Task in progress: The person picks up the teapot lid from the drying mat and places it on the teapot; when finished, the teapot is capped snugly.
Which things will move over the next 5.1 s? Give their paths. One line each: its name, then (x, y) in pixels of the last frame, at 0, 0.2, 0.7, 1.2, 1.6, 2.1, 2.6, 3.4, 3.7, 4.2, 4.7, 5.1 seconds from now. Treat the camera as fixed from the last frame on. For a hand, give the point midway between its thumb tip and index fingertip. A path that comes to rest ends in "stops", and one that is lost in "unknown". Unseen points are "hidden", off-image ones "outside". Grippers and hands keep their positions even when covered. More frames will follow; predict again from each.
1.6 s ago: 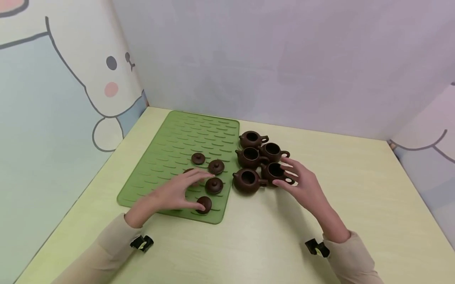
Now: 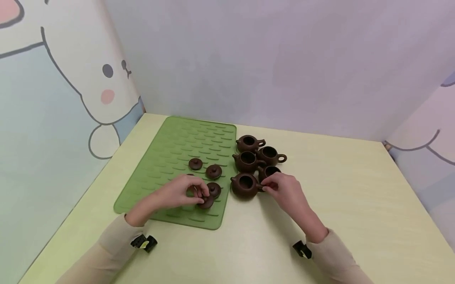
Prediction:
brown clay teapot lid: (206, 202) (212, 195) (232, 187) (245, 188) stops
left hand: (205, 202) (211, 196) (230, 186) (244, 186) (246, 187) (247, 187) (242, 185) (225, 183) (218, 184) (214, 187) (213, 191) (212, 191)
right hand: (264, 189) (264, 190) (264, 191) (265, 191) (265, 192) (267, 190) (274, 183) (286, 178) (288, 178) (290, 179) (289, 181) (285, 182)

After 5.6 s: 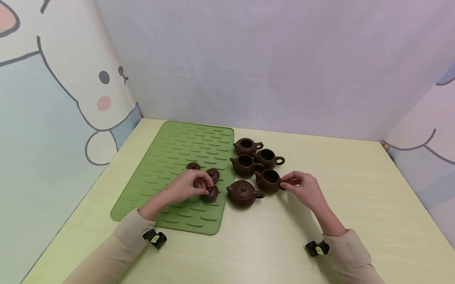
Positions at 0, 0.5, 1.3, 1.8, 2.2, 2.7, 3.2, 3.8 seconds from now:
brown clay teapot lid: (210, 193) (215, 184) (245, 176) (265, 174) (271, 177) stops
left hand: (209, 192) (215, 182) (245, 173) (265, 172) (274, 174) (275, 176) (268, 167) (254, 165)
right hand: (282, 184) (283, 184) (283, 184) (283, 184) (283, 183) (284, 184) (284, 179) (282, 170)

